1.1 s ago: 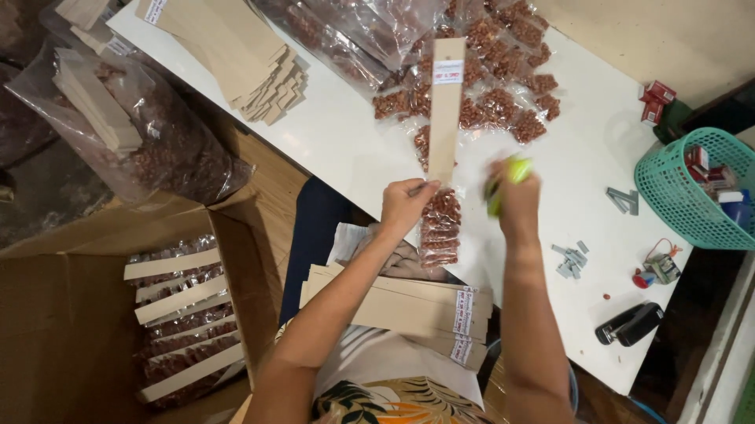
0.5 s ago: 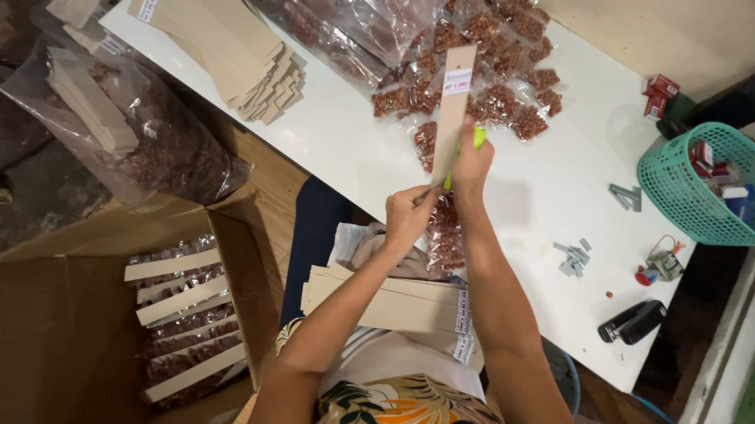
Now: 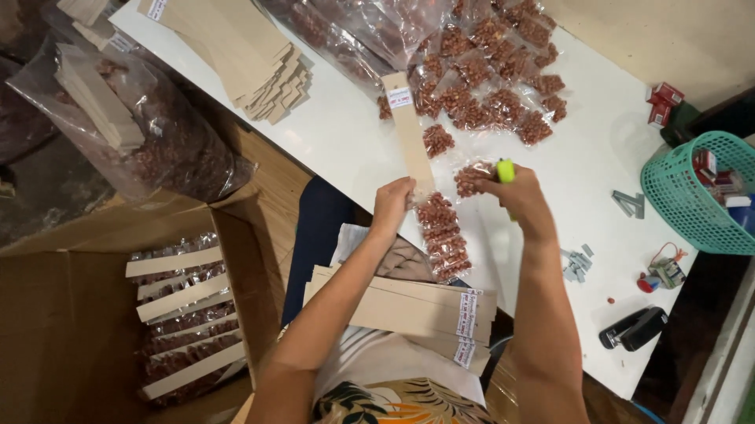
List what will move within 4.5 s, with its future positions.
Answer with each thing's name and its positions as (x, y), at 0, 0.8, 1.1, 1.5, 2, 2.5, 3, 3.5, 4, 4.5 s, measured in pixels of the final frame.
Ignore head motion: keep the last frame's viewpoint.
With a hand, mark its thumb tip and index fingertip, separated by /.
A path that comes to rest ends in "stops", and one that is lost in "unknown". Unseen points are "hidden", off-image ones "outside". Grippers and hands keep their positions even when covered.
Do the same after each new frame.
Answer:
lime green stapler: (506, 179) (486, 155) (475, 150) (473, 153) (476, 193) (485, 144) (457, 102) (462, 166) (537, 198) (533, 184)
labelled cardboard strip with peanut packets: (423, 183) (461, 174) (452, 174) (420, 187) (432, 177) (461, 174) (418, 184) (422, 185) (429, 185) (437, 187)
small peanut packet: (474, 179) (458, 205) (449, 205) hidden hidden hidden hidden hidden hidden hidden
small peanut packet: (438, 140) (438, 140) (438, 140) (451, 155) (442, 187) (459, 195) hidden hidden hidden hidden
left hand: (412, 180)/(413, 180) (453, 186)/(456, 185) (442, 186)/(445, 185) (406, 177)/(406, 175) (426, 171)/(429, 173) (447, 179)/(453, 176) (408, 176)/(408, 178) (413, 176)/(414, 183) (418, 177)/(420, 177) (427, 174)/(428, 168)
right hand: (468, 188)/(482, 186) (491, 107)/(491, 129) (469, 109)/(461, 129) (446, 169)/(460, 160) (445, 194)/(452, 187) (493, 102)/(482, 119) (458, 115)/(460, 79) (474, 172)/(471, 153) (516, 198)/(531, 189) (493, 189)/(503, 177)

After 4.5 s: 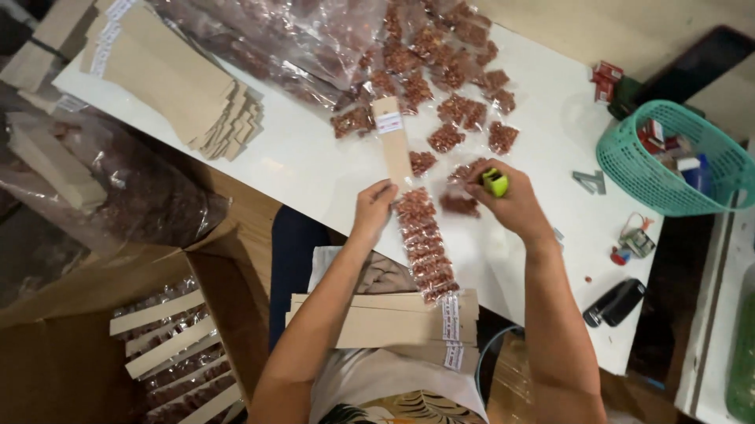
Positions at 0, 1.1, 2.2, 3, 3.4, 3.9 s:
lime green stapler: (495, 183) (475, 153) (498, 175) (469, 279) (454, 249) (448, 150)
labelled cardboard strip with peanut packets: (409, 198) (447, 198) (398, 197) (408, 192) (408, 191) (418, 196)
small peanut packet: (470, 178) (449, 208) hidden hidden hidden hidden
small peanut packet: (459, 203) (459, 203) (459, 203) (459, 203) (459, 203) (417, 184)
left hand: (397, 188)/(397, 181) (438, 185)/(441, 187) (388, 179)/(385, 188) (394, 166)/(396, 168) (390, 166)/(392, 166) (399, 165)/(405, 166)
right hand: (459, 194)/(466, 181) (481, 105)/(462, 121) (485, 184)/(489, 171) (452, 297)/(449, 290) (443, 265)/(436, 260) (418, 161)/(429, 146)

